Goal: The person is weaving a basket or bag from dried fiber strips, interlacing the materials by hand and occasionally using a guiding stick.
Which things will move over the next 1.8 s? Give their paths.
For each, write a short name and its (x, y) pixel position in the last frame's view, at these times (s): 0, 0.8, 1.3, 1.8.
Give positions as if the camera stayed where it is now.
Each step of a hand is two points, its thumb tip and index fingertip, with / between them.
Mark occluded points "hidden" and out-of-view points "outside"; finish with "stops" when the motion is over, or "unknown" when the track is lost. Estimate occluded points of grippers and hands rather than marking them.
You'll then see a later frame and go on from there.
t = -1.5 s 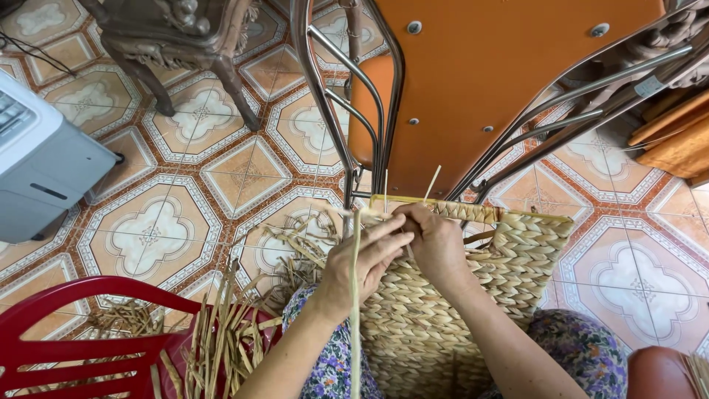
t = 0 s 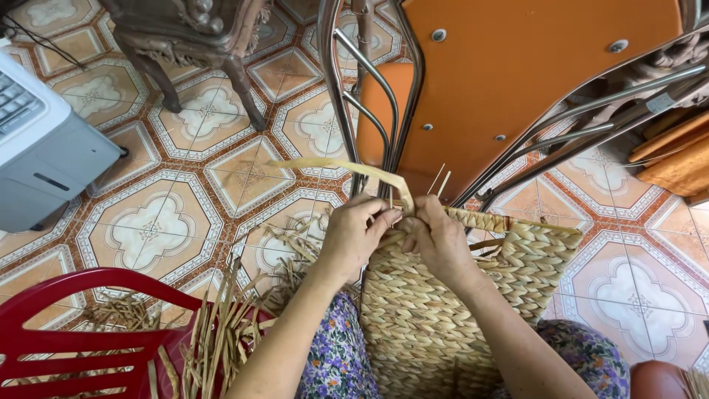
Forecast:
dried fiber weaving strips: (360, 170) (371, 253) (378, 235) (363, 180)
left hand: (396, 214)/(394, 211) (361, 229)/(354, 230) (382, 247)/(368, 233) (376, 233)/(368, 226)
right hand: (411, 218)/(409, 209) (398, 218)/(403, 218) (396, 240)/(387, 222) (388, 220)/(398, 210)

